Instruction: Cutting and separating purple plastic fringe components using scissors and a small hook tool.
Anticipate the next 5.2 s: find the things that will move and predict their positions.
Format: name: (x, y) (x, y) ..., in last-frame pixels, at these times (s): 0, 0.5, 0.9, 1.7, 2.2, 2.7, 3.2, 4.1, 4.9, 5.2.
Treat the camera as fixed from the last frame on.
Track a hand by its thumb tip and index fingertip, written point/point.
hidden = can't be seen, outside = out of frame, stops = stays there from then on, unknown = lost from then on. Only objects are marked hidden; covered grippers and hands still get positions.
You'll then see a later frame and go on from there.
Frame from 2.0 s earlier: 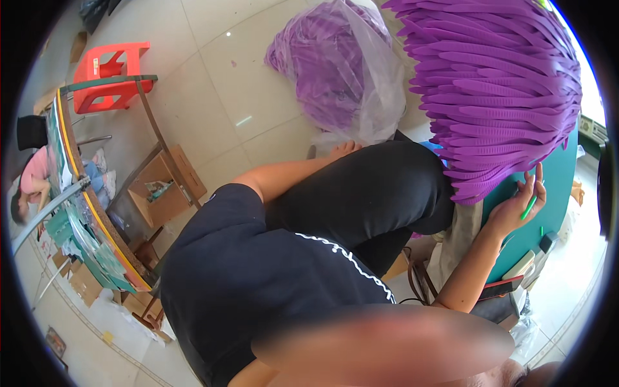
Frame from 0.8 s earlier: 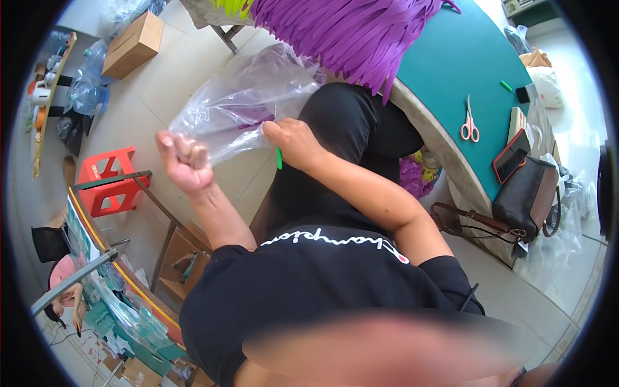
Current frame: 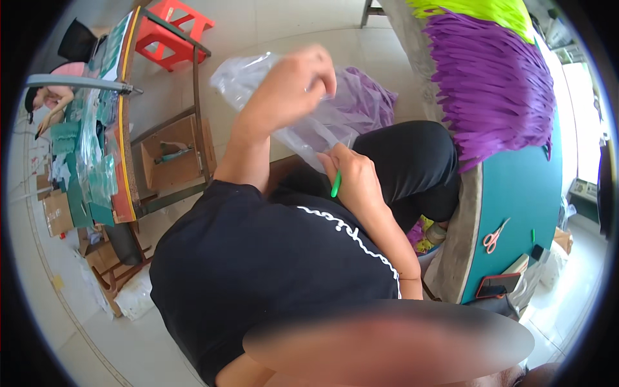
green-handled hook tool: (337, 181) (465, 284) (479, 284) (423, 156) (364, 107) (356, 102) (374, 56) (371, 50) (375, 57) (373, 57)
clear plastic bag of purple sheets: (324, 111) (320, 100) (300, 82) (331, 111) (314, 110) (322, 107) (319, 81) (327, 79) (345, 79) (337, 79)
left hand: (312, 79)/(319, 72) (293, 123)/(279, 99) (319, 92)/(312, 75) (314, 100)/(311, 95) (293, 90)/(290, 92) (297, 64)/(300, 56) (342, 21)/(343, 25) (345, 97)/(340, 96) (350, 103)/(347, 100) (354, 103)/(355, 100)
right hand: (325, 160)/(339, 163) (479, 265)/(473, 278) (487, 272)/(491, 285) (418, 131)/(425, 128) (358, 95)/(367, 89) (348, 96)/(362, 92) (365, 53)/(376, 55) (378, 54)/(381, 51) stops

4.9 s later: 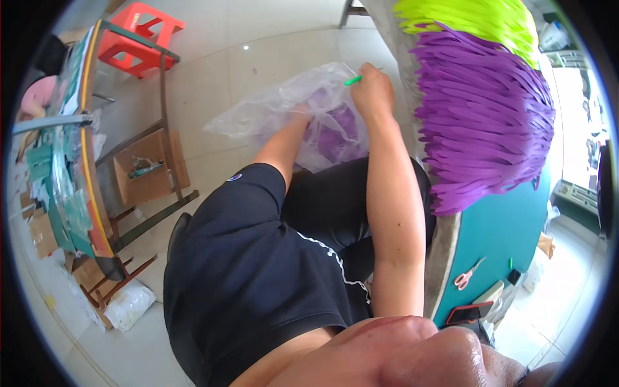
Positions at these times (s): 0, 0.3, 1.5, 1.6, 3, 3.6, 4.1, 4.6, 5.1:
green-handled hook tool: (355, 79) (353, 78) (418, 329) (415, 344) (410, 274) (422, 306) (423, 317) outside (386, 311)
clear plastic bag of purple sheets: (314, 116) (304, 116) hidden hidden (269, 342) stops
purple plastic fringe sheet: (324, 106) (312, 101) (267, 332) (269, 344) (357, 223) (361, 247) (358, 259) (401, 332) (343, 235)
right hand: (361, 82)/(363, 73) (360, 78)/(360, 75) (404, 305)/(413, 317) (403, 322)/(414, 331) (408, 253)/(409, 265) (428, 282)/(424, 298) (429, 296)/(425, 309) outside (380, 291)/(383, 305)

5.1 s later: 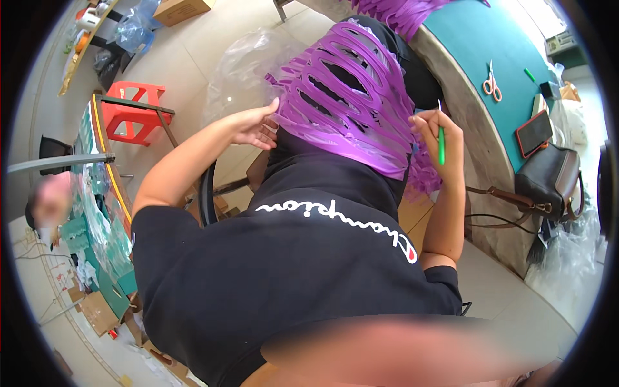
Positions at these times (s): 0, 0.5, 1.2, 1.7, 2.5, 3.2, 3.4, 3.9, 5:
green-handled hook tool: (441, 141) (401, 92) (467, 144) (438, 132) (409, 144) (536, 281) (533, 300) (490, 162) (427, 141)
purple plastic fringe sheet: (348, 99) (348, 96) (368, 106) (364, 118) (358, 112) (347, 114) (341, 112) (354, 117) (358, 108)
thin purple plastic strip: hidden hidden hidden hidden hidden (490, 173) (545, 273) (456, 158) hidden
left hand: (277, 103)/(278, 130) (292, 46)/(311, 49) (344, 39)/(375, 54) (377, 105)/(382, 93) (376, 106)/(379, 94) (304, 54)/(304, 53) (294, 53)/(296, 54) (334, 79)/(338, 72) (375, 112)/(374, 93)
right hand: (417, 122)/(432, 135) (394, 80)/(406, 85) (465, 116)/(452, 108) (413, 117)/(412, 115) (390, 115)/(397, 115) (552, 258)/(546, 263) (552, 280)/(545, 282) (477, 155)/(477, 158) (402, 121)/(404, 121)

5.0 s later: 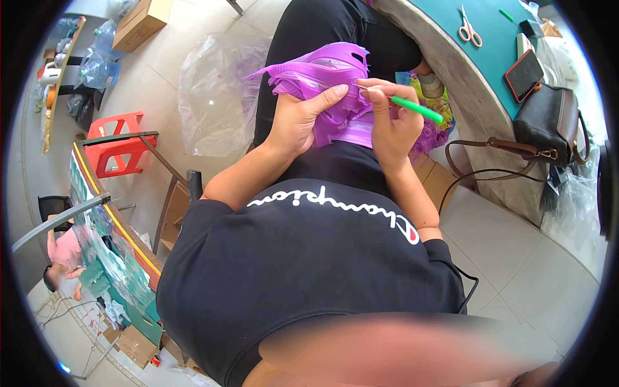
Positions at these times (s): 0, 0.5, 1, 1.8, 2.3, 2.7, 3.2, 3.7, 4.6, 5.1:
green-handled hook tool: (408, 104) (540, 196) (534, 177) (403, 91) (395, 121) (555, 223) (521, 167) (440, 95) (378, 66) (370, 93)
purple plastic fringe sheet: (324, 87) (320, 87) (315, 98) (313, 84) (312, 81) (316, 87) (309, 88) (318, 84) (300, 76) (298, 76)
thin purple plastic strip: hidden (464, 99) (500, 161) hidden hidden hidden hidden hidden hidden hidden
thin purple plastic strip: hidden hidden hidden hidden hidden (481, 114) (483, 166) hidden hidden hidden
left hand: (343, 86)/(338, 66) (269, 50)/(272, 45) (253, 47)/(268, 46) (334, 90)/(324, 61) (335, 93)/(326, 63) (256, 50)/(259, 42) (236, 39)/(257, 39) (308, 80)/(295, 35) (307, 69)/(305, 55) (318, 76)/(316, 63)
right hand: (376, 89)/(378, 88) (545, 163)/(540, 166) (519, 161)/(511, 160) (367, 84)/(366, 83) (372, 85)/(377, 83) (562, 193)/(557, 193) (506, 157)/(499, 159) (411, 88)/(407, 86) (350, 62)/(342, 64) (339, 73)/(345, 71)

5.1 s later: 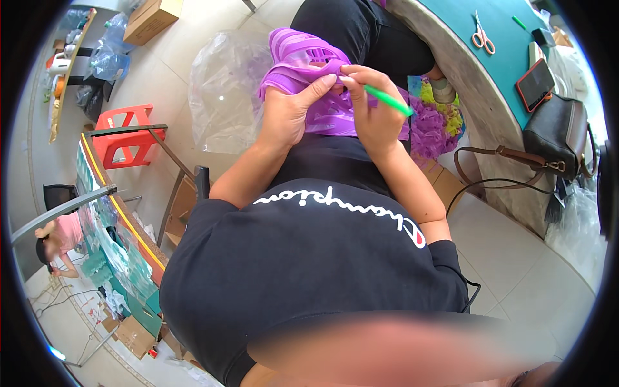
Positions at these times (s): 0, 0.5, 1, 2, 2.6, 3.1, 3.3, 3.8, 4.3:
green-handled hook tool: (383, 97) (551, 244) (531, 184) (404, 82) (555, 200) (532, 180) (504, 126) (405, 82) (379, 119)
purple plastic fringe sheet: (311, 75) (318, 80) (313, 73) (315, 82) (318, 65) (315, 70) (316, 68) (311, 68) (309, 68)
thin purple plastic strip: hidden (490, 130) (490, 175) hidden hidden hidden hidden hidden hidden
thin purple plastic strip: hidden hidden hidden hidden (470, 91) (509, 163) hidden hidden hidden
left hand: (331, 77)/(330, 64) (256, 42)/(259, 39) (266, 50)/(268, 36) (334, 81)/(325, 60) (258, 45)/(250, 31) (266, 54)/(269, 44) (280, 72)/(282, 57) (335, 83)/(325, 57) (334, 83)/(324, 59)
right hand: (353, 75)/(358, 73) (562, 214)/(557, 208) (518, 173)/(512, 173) (370, 74)/(368, 72) (554, 165)/(547, 159) (518, 168)/(511, 169) (488, 121)/(487, 126) (375, 77)/(368, 75) (359, 81)/(365, 79)

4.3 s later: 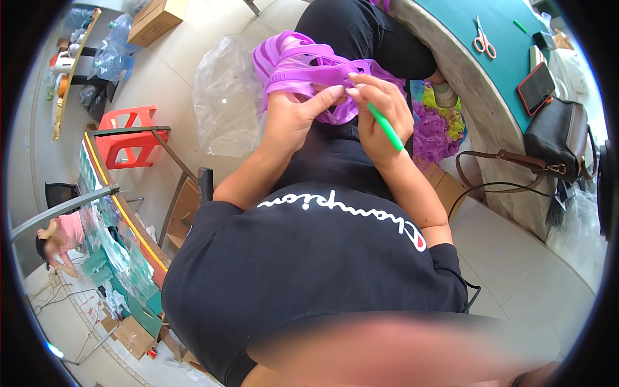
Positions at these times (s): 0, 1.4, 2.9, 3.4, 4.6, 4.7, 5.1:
green-handled hook tool: (382, 123) (430, 107) (402, 90) (522, 158) (419, 97) (428, 101) (413, 104)
left hand: (338, 87)/(329, 63) (267, 73)/(267, 49) (332, 77)/(324, 58) (282, 54)/(264, 32) (342, 94)/(339, 65) (344, 92)/(338, 63) (350, 93)/(342, 66)
right hand: (363, 85)/(369, 83) (409, 87)/(402, 84) (363, 79)/(361, 73) (511, 117)/(509, 116) (386, 89)/(377, 87) (394, 89)/(385, 86) (377, 93)/(374, 90)

